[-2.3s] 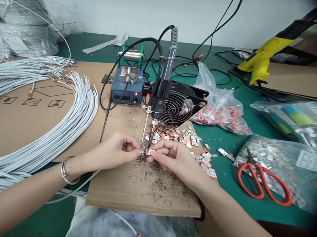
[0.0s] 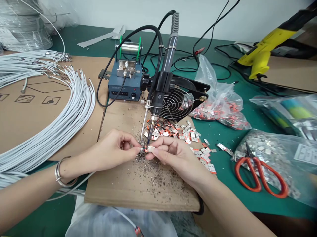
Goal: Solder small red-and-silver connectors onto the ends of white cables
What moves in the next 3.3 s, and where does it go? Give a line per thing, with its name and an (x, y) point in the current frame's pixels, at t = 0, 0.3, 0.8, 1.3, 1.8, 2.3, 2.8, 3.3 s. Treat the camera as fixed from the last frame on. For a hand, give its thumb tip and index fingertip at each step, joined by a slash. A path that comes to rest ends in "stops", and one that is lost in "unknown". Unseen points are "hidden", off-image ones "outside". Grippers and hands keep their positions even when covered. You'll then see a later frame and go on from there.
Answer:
white cable: (87, 178) (87, 178) (87, 179) (86, 180) (86, 180) (85, 181) (83, 182) (80, 184)

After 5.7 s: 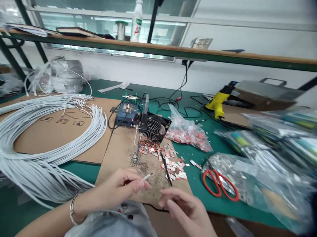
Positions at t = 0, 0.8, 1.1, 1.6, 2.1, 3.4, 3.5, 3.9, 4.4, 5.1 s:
white cable: (144, 179) (140, 197) (140, 201) (143, 204) (139, 200) (135, 192) (135, 193) (134, 188) (136, 188) (104, 195)
left hand: (147, 181)/(153, 193) (145, 197)/(139, 204) (142, 196)/(135, 212) (140, 208)/(142, 213) (138, 201)/(140, 205) (140, 191)/(135, 206) (139, 193)/(135, 208) (133, 189)/(135, 196) (137, 189)/(137, 198) (117, 178)/(116, 181)
right hand: (165, 197)/(158, 193) (169, 176)/(171, 191) (143, 200)/(141, 203) (150, 197)/(155, 209) (140, 196)/(142, 202) (136, 190)/(137, 195) (140, 188)/(141, 195) (136, 190)/(136, 188) (138, 187)/(140, 195) (200, 174)/(197, 173)

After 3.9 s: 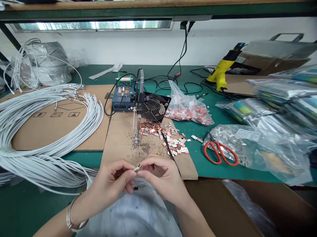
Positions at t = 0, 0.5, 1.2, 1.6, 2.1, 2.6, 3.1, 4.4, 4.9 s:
white cable: (136, 169) (138, 169) (108, 179) (110, 174) (114, 163) (115, 160) stops
red-and-silver connector: hidden hidden hidden (182, 151) (151, 144) (141, 136) stops
left hand: (135, 170)/(138, 176) (139, 169)/(141, 178) (119, 163)/(118, 165) (121, 159)/(120, 159) (136, 139)/(136, 142) (135, 139)/(140, 141) (135, 139)/(139, 141) (135, 138)/(139, 140) (136, 139)/(139, 142)
right hand: (138, 170)/(138, 169) (140, 168)/(143, 175) (201, 146)/(198, 146) (184, 150)/(189, 152) (151, 144)/(149, 145) (140, 136)/(141, 137) stops

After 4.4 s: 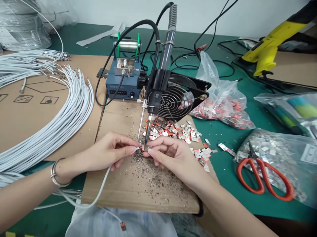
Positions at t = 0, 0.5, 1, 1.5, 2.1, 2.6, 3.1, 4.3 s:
left hand: (136, 149)/(142, 148) (137, 152)/(142, 153) (139, 151)/(143, 156) (140, 151)/(144, 152) (139, 151)/(144, 152) (140, 151)/(143, 152) (138, 151)/(139, 156) (140, 152)/(139, 156)

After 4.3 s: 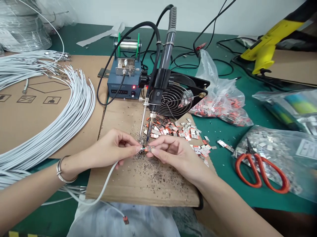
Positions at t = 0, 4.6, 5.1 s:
white cable: (106, 182) (96, 188) (96, 188)
white cable: hidden (30, 124) (3, 117)
left hand: (142, 148)/(141, 153) (17, 131)/(33, 133) outside/(11, 131)

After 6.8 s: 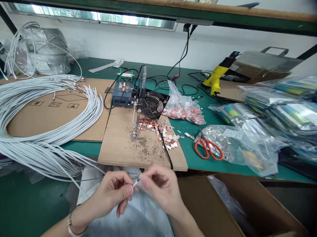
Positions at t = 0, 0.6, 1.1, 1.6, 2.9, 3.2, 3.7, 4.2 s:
white cable: (135, 184) (130, 178) (128, 177) (129, 176) (130, 172) (122, 171) (123, 172) (126, 198)
red-handled scissors: (207, 146) (207, 146) (207, 146) (207, 146) (207, 146) (207, 146) (207, 147) (173, 209)
left hand: (133, 186)/(131, 193) (129, 179)/(127, 187) (129, 180)/(126, 186) (129, 178)/(129, 183) (128, 172)/(126, 182) (124, 172)/(121, 178) (124, 169)/(122, 175) (128, 200)/(135, 190)
right hand: (148, 171)/(151, 180) (134, 177)/(133, 180) (149, 163)/(151, 169) (134, 174)/(130, 177) (133, 171)/(132, 181) (143, 152)/(144, 155) (202, 147)/(213, 150) (160, 220)/(157, 204)

